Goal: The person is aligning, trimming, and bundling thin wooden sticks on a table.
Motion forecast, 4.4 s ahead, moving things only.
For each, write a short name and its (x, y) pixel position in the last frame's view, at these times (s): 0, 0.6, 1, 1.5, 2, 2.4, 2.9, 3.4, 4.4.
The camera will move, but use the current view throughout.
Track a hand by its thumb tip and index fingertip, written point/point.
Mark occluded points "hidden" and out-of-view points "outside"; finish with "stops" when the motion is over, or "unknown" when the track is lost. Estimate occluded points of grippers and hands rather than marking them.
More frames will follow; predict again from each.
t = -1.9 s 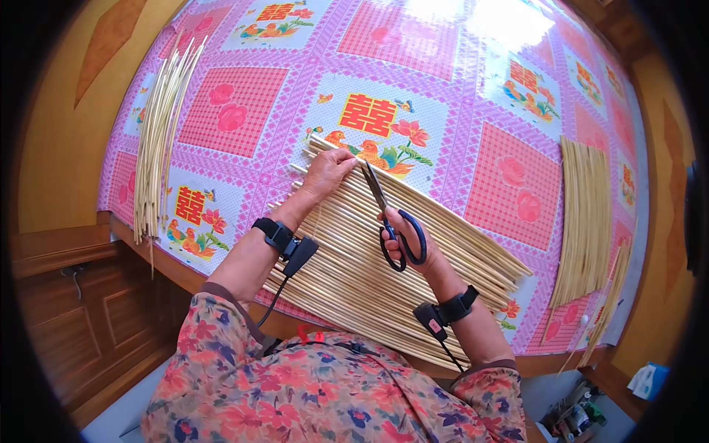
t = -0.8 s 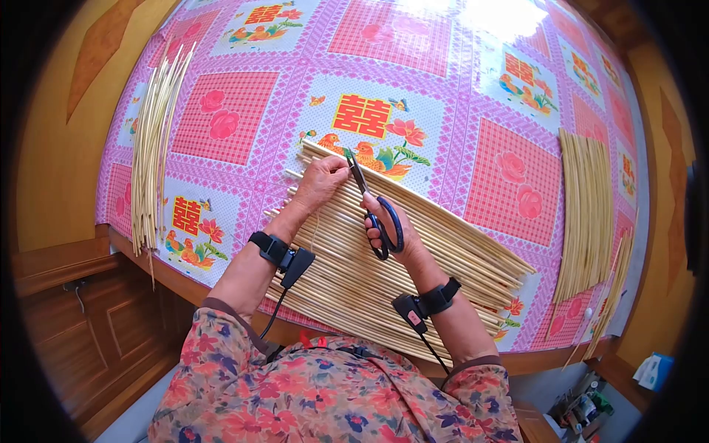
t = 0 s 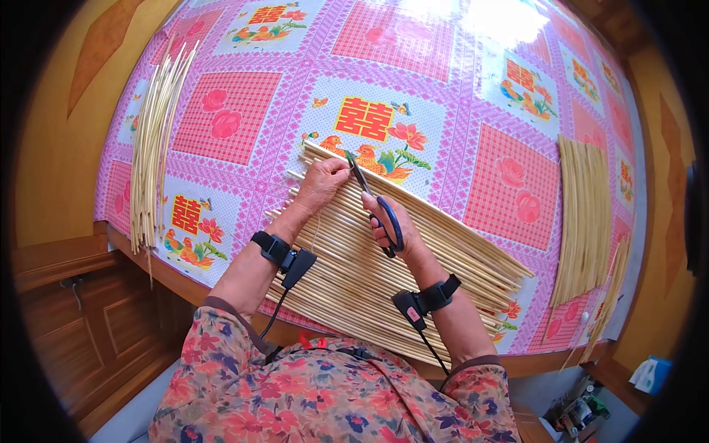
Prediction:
blue-handled scissors: (377, 207) (501, 240) (559, 332) (561, 330) (557, 337) stops
large mat of strung wooden sticks: (382, 260) (387, 267) (404, 271) stops
piece of white string: (318, 227) (313, 242) (315, 274) (339, 308) (328, 319) (326, 324) (334, 322) (331, 319) hidden
single long wooden stick: hidden (554, 248) (554, 248) (554, 248) (556, 238) (559, 235) (560, 239) (548, 236) (553, 232)
left hand: (349, 169)/(349, 173) (330, 154)/(333, 157) (317, 206)/(319, 212) (319, 268)/(322, 270) (313, 301)/(315, 302) (309, 311)/(311, 311) (324, 308)/(326, 310) (317, 305)/(319, 306) (305, 326)/(311, 313)
right hand: (363, 192)/(372, 208) (490, 245)/(503, 227) (558, 331)/(563, 328) (560, 337)/(561, 337) (547, 325)/(548, 322) (553, 319)/(553, 317) (558, 321)/(549, 324) (543, 314)/(544, 313) (545, 315)/(549, 313)

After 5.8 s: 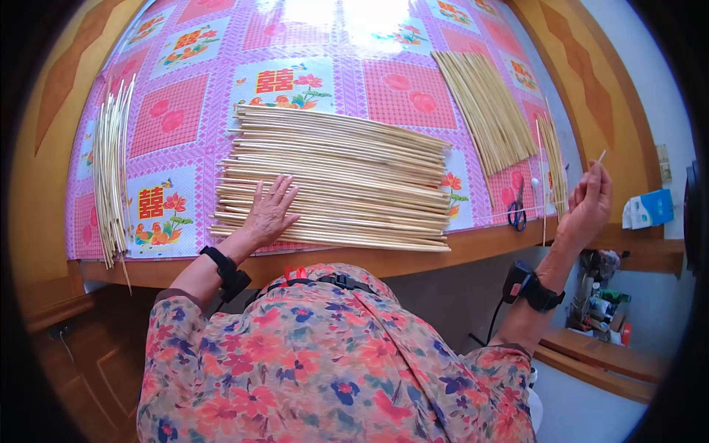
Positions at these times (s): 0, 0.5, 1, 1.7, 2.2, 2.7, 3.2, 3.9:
large mat of strung wooden sticks: (335, 179) (337, 183) (330, 173) (319, 159) (329, 139) (332, 142) (314, 129) (286, 140)
piece of white string: (526, 209) (432, 194) hidden hidden hidden (409, 201) (305, 202) (279, 259)
left hand: (295, 211)/(292, 182) (340, 235)/(350, 209) unknown
right hand: (596, 166)/(591, 157) (466, 192)/(463, 191) (440, 179)/(440, 179) (394, 132)/(393, 130) (405, 145)/(407, 147) (401, 159)/(403, 159) (334, 196)/(336, 194) (366, 172)/(360, 178)

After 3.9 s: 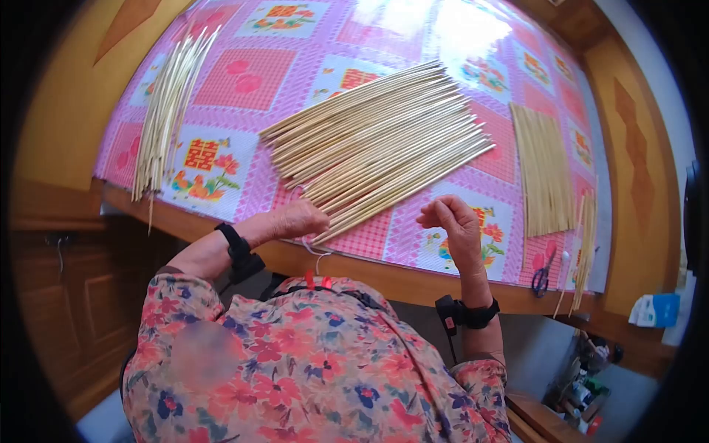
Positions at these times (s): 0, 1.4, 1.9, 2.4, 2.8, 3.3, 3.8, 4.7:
large mat of strung wooden sticks: (371, 146) (373, 143) (380, 150) (397, 171) (393, 167) (383, 165) (387, 170) (394, 176)
piece of white string: (317, 254) hidden hidden (303, 158) (286, 178) (283, 179) (234, 246) hidden
left hand: (321, 227)/(320, 223) (224, 149)/(222, 141) (325, 178)/(323, 152) (343, 171)/(348, 152) (317, 219)/(311, 191) (313, 220)/(310, 190) (201, 215)/(199, 204) (304, 185)/(306, 160)
right hand: (437, 203)/(428, 206) (380, 194)/(381, 177) (435, 181)/(447, 163) (430, 223)/(437, 212) (385, 137)/(398, 117) (384, 138)/(398, 118) (383, 137)/(399, 116) (357, 212)/(365, 184)

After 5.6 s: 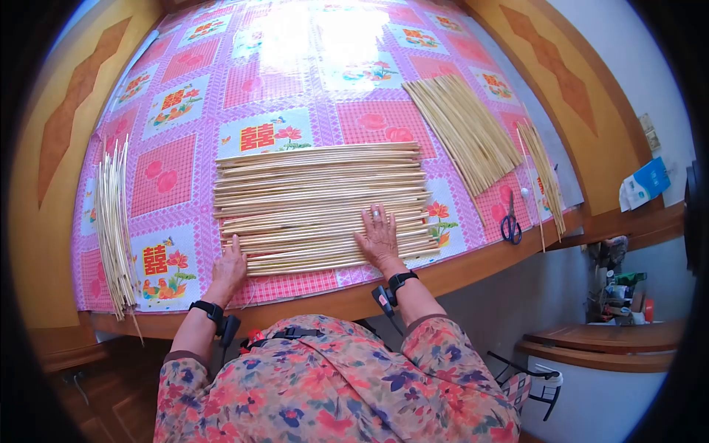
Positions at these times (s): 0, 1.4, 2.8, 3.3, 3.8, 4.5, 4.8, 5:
large mat of strung wooden sticks: (321, 208) (305, 216) (305, 216) (305, 216) (305, 207) (312, 211) (321, 205) (322, 204)
piece of white string: hidden (255, 267) (306, 253) (298, 281) hidden hidden hidden hidden
left hand: (244, 254)/(233, 232) (214, 229)/(224, 217) (289, 241)/(296, 245) (283, 273)/(283, 280) (227, 284)/(227, 281) (214, 230)/(215, 211) (260, 221)/(248, 197) (264, 209)/(251, 186)
right hand: (355, 231)/(363, 207) (298, 259)/(290, 261) (325, 243)/(327, 238) (318, 280)/(316, 271) (392, 251)/(389, 240) (390, 231)/(389, 217) (383, 191)/(390, 169) (384, 169)/(395, 148)

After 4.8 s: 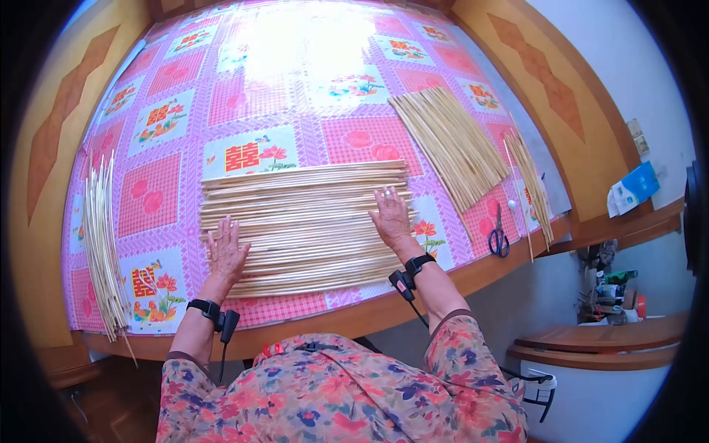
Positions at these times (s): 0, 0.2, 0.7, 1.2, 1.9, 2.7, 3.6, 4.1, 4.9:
large mat of strung wooden sticks: (308, 227) (308, 226) (320, 224) (363, 203) (384, 190) (384, 179) (389, 195) (389, 188) (386, 181)
single long wooden stick: (434, 168) (434, 168) (434, 168) (434, 168) (434, 168) (434, 168) (438, 174) (519, 188) (515, 175)
left hand: (247, 244)/(234, 220) (250, 232)/(236, 208) (266, 201)/(252, 179) (346, 161)/(344, 138) (387, 161)/(387, 142) (399, 154)/(399, 137) (409, 155)/(410, 138) (410, 153)/(411, 137) (408, 146)/(405, 128)
right hand: (370, 212)/(376, 189) (370, 189)/(381, 167) (375, 186)/(389, 167) (429, 208)/(448, 200) (443, 210)/(459, 204) (446, 215)/(460, 207) (481, 237)/(483, 233) (522, 249)/(524, 247) (427, 202)/(440, 186)

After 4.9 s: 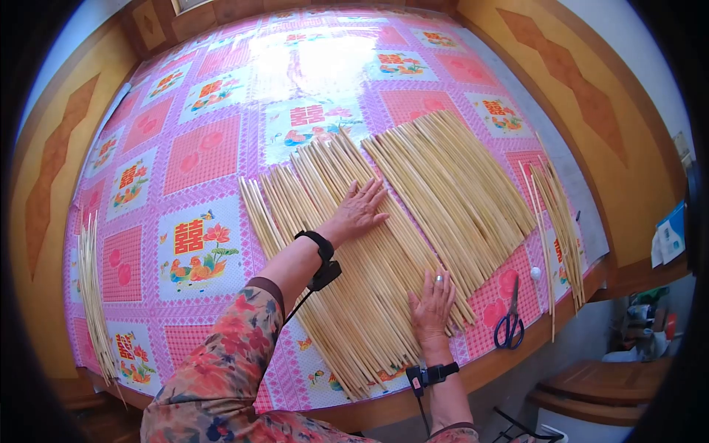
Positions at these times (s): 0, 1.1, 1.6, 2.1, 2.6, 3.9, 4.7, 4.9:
large mat of strung wooden sticks: (354, 264) (356, 254) (363, 264) (370, 275) (361, 272) (351, 258) (252, 317) (236, 325)
right hand: (409, 291)/(430, 269) (411, 291)/(433, 268) (389, 343)/(417, 318) (454, 326)/(481, 318) (445, 316)/(475, 309) (423, 309)/(454, 299) (324, 363)/(333, 339) (298, 370)/(308, 347)

